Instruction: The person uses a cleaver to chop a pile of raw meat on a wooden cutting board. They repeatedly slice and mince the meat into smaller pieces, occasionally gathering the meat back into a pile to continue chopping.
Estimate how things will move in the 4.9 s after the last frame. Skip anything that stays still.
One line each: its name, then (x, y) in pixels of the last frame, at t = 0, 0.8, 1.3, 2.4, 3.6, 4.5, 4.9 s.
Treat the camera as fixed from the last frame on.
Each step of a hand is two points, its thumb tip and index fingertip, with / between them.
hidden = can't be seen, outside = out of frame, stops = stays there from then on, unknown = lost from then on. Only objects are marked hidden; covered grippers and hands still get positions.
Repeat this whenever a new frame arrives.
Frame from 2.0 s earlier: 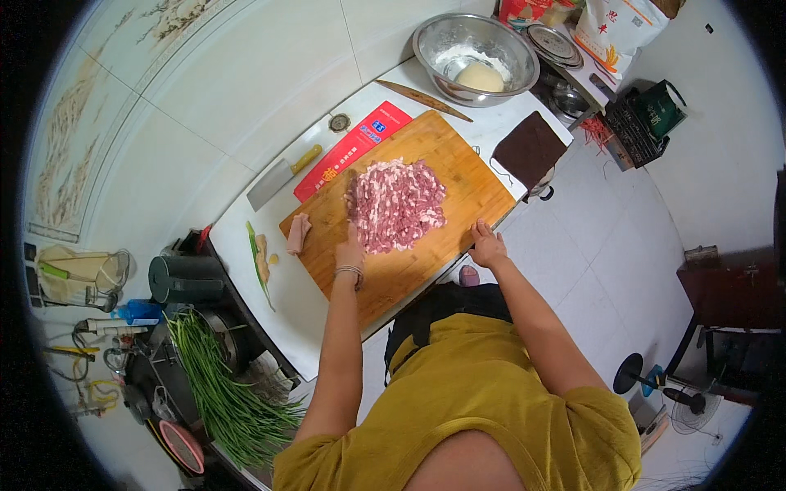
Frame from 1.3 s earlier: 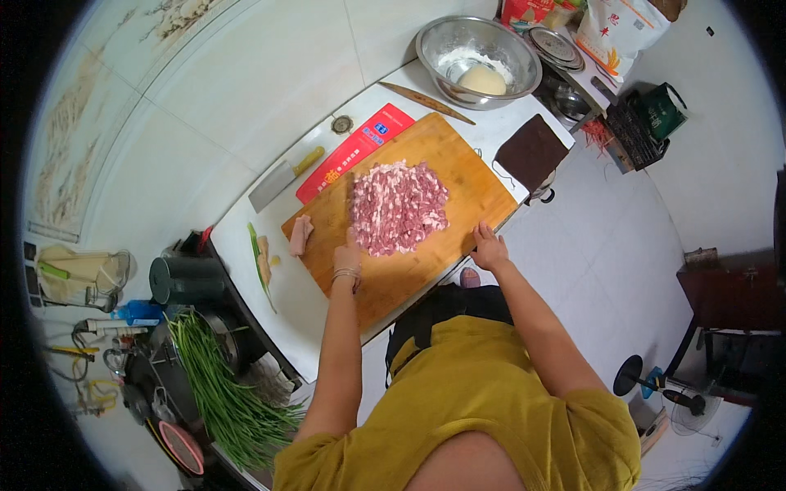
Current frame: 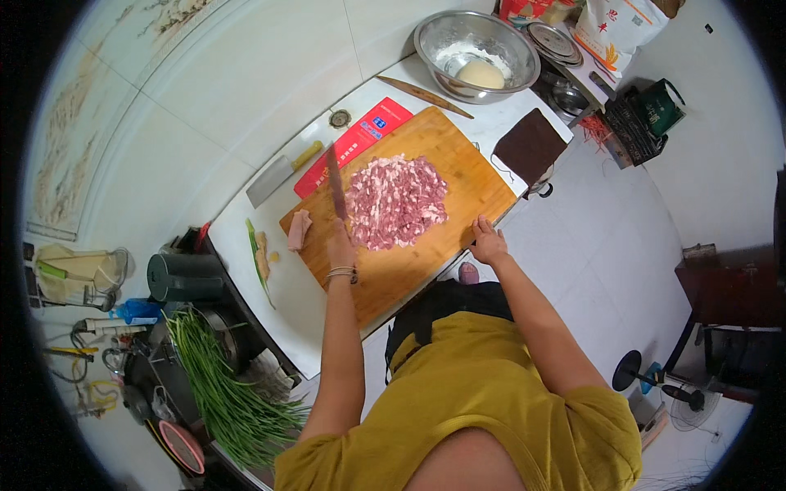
dark-handled cleaver: (336, 189) (350, 195) (333, 180) (334, 179) (355, 205) (372, 180) (365, 170)
left hand: (339, 217)/(353, 244) (342, 215)/(353, 240) (331, 211)/(344, 237) (336, 214)/(352, 243) (361, 229)/(358, 240) (368, 218)/(374, 240) (365, 214)/(372, 237)

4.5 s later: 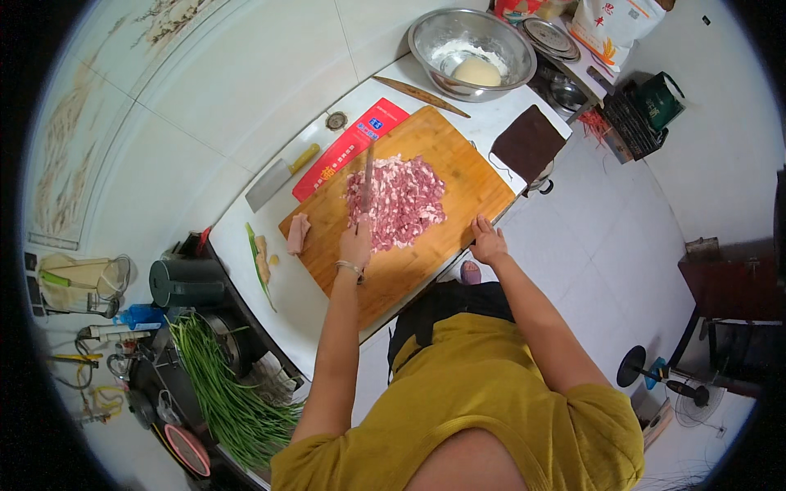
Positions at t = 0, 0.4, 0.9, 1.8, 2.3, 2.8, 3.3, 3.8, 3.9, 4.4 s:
dark-handled cleaver: (367, 183) (359, 174) (363, 199) (352, 190) (342, 183) (354, 201) (369, 205) (369, 208) (364, 192) (365, 185)
left hand: (365, 221)/(371, 243) (361, 217)/(369, 239) (357, 220)/(362, 241) (352, 219)/(362, 248) (351, 224)/(359, 245) (356, 219)/(363, 245) (366, 232)/(370, 249) (367, 235)/(361, 235) (363, 225)/(357, 222) (372, 226)/(366, 222)

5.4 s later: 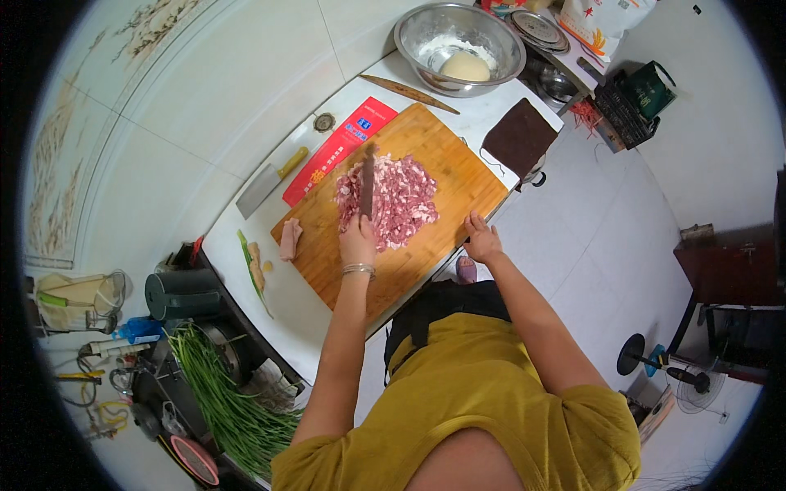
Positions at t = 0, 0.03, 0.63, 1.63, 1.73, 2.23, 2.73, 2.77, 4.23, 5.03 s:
dark-handled cleaver: (367, 185) (362, 180) (363, 206) (367, 206) (365, 203) (360, 176) (375, 206) (376, 204) (392, 206) (396, 203)
left hand: (366, 219)/(363, 218) (364, 219)/(361, 218) (362, 231)/(357, 234) (362, 229)/(355, 225) (365, 230)/(360, 229) (366, 213)/(360, 215) (373, 228)/(366, 230) (373, 226)/(367, 229) (392, 226)/(386, 233) (393, 228)/(387, 234)

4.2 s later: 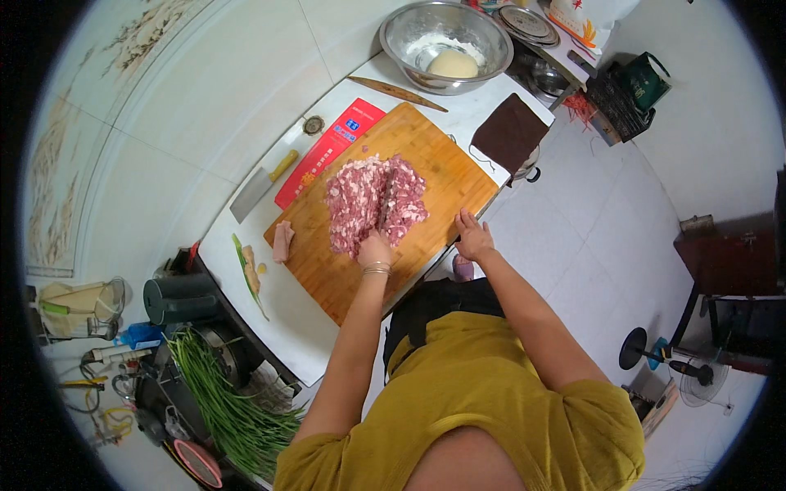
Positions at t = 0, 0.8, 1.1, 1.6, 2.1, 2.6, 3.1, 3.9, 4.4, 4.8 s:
dark-handled cleaver: (382, 206) (386, 204) (386, 213) (406, 202) (401, 162) (366, 160) (361, 174) (420, 150) (416, 147) (371, 166)
left hand: (382, 226)/(377, 234) (384, 229)/(378, 234) (381, 234)/(373, 236) (403, 248)/(395, 235) (374, 273)/(362, 260) (367, 298)/(343, 282) stops
right hand: (459, 245)/(459, 216) (460, 244)/(459, 216) (458, 243)/(459, 218) (397, 232)/(396, 247) (426, 178)/(431, 180) (392, 162)/(388, 157) (397, 163)/(392, 162) (440, 147)/(451, 156) (437, 143)/(449, 150) (396, 165)/(411, 166)

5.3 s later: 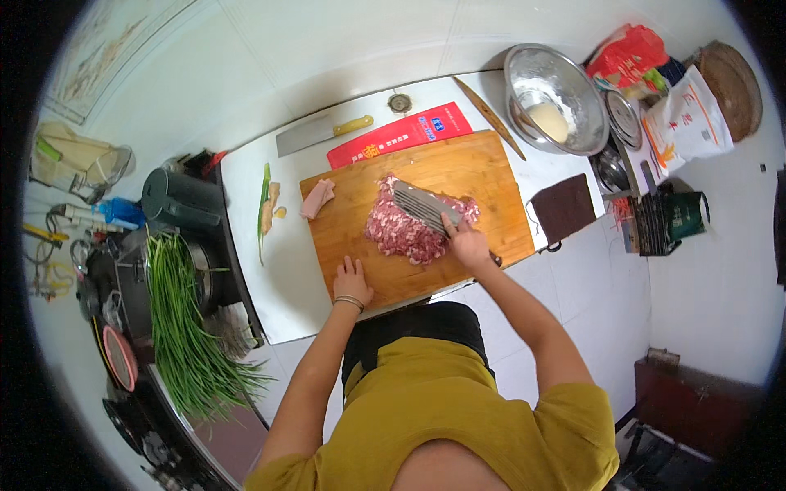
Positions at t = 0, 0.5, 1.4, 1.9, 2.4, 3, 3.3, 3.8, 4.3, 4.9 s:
dark-handled cleaver: (427, 209) (454, 213) (453, 190) (458, 195) (431, 201) (433, 213) (434, 180) (416, 202) (422, 177) (405, 201)
left hand: (367, 289)/(356, 260) (356, 273)/(358, 260) (346, 264)/(345, 246) stops
right hand: (455, 237)/(445, 213) (464, 250)/(469, 248) (455, 224)/(460, 226) (448, 224)/(455, 226) (437, 225)/(443, 229) (432, 228)/(439, 229) (430, 219)/(436, 224) (423, 222)/(431, 225) (423, 217)/(432, 219) (415, 224)/(423, 228)

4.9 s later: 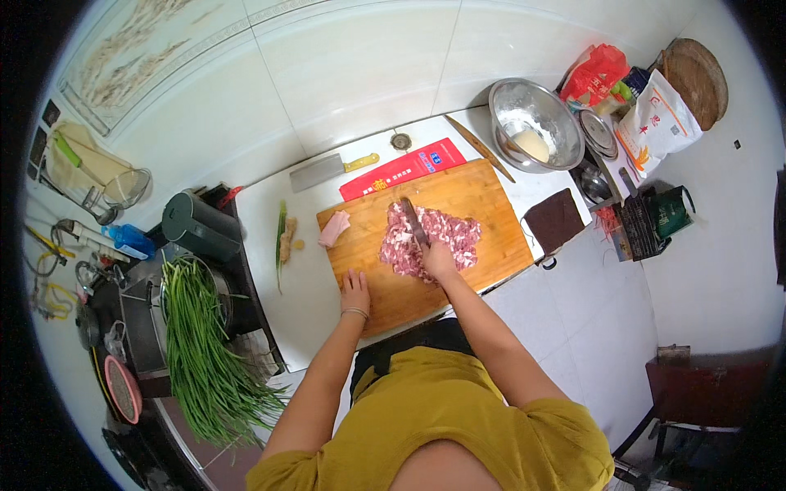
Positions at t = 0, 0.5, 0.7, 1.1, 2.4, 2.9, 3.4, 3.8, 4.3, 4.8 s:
dark-handled cleaver: (415, 225) (419, 204) (413, 232) (410, 228) (413, 240) (408, 240) (428, 210) (429, 203) (423, 232) (433, 214)
left hand: (362, 291)/(360, 273) (364, 294)/(361, 273) (361, 298)/(358, 270) (363, 295)/(360, 273) (365, 301)/(362, 274) (361, 296)/(357, 273) (364, 305)/(360, 272) (368, 317)/(362, 274) (365, 313)/(359, 273) (364, 297)/(362, 274)
right hand: (426, 245)/(433, 249) (426, 241)/(434, 240) (422, 252)/(430, 253) (422, 251)/(428, 254) (416, 254)/(424, 255) (417, 260)/(427, 259) (431, 243)/(438, 246) (431, 237)/(438, 240) (431, 251)/(439, 252) (448, 236)/(455, 236)

